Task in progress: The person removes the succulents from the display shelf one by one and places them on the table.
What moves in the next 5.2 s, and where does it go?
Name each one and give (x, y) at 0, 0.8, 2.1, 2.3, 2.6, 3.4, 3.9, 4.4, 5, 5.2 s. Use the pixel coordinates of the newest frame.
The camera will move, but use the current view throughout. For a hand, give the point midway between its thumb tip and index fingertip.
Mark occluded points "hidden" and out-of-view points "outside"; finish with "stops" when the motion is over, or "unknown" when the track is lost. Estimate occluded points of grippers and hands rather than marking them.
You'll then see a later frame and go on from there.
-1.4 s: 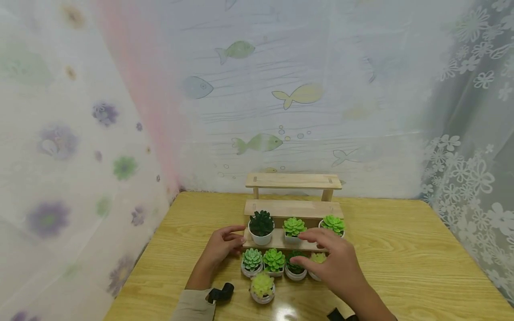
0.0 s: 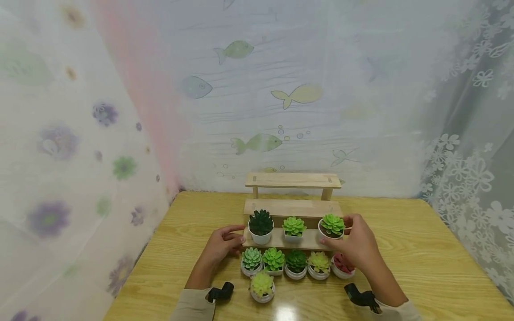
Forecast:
light green succulent in round white pot: (331, 229) (332, 229) (308, 256) (303, 266) (296, 272) (288, 285) stops
right hand: (329, 229) (328, 228) (301, 257) (295, 267) (289, 275) (283, 288) (283, 285) (283, 280) stops

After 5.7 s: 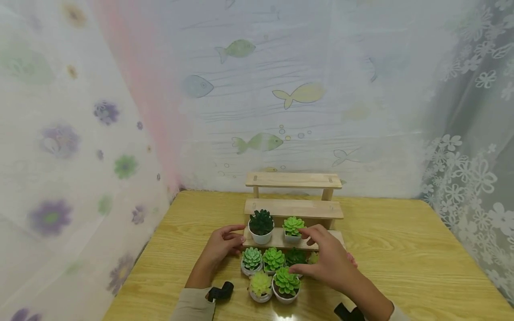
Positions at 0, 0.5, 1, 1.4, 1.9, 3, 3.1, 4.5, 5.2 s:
light green succulent in square white pot: (293, 229) (293, 229) (293, 229) (294, 229) (296, 236) (317, 265) (318, 267) (315, 294) (314, 297)
right hand: (290, 249) (294, 232) (293, 230) (292, 229) (295, 236) (315, 265) (316, 268) (314, 295) (314, 299)

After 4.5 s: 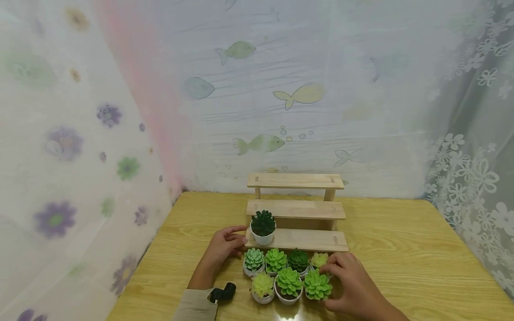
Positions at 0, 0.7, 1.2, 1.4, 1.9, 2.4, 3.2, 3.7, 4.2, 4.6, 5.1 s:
right hand: (317, 288) (317, 291) (315, 294) (319, 291) (318, 290) (313, 282) (289, 233) (270, 229) (264, 227) stops

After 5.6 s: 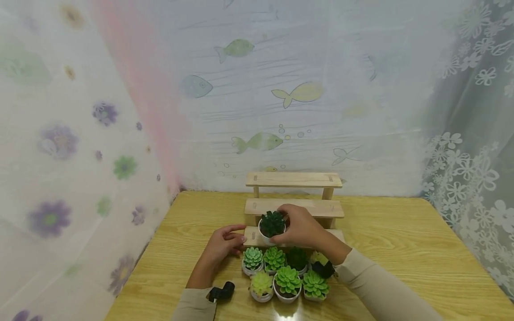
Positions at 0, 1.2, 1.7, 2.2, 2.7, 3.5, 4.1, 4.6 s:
dark green spiky succulent in round white pot: (272, 226) (322, 238) (343, 257) (347, 272) (345, 281) (345, 285) stops
right hand: (269, 227) (317, 235) (337, 254) (340, 269) (339, 276) (338, 282) (340, 281) (342, 277)

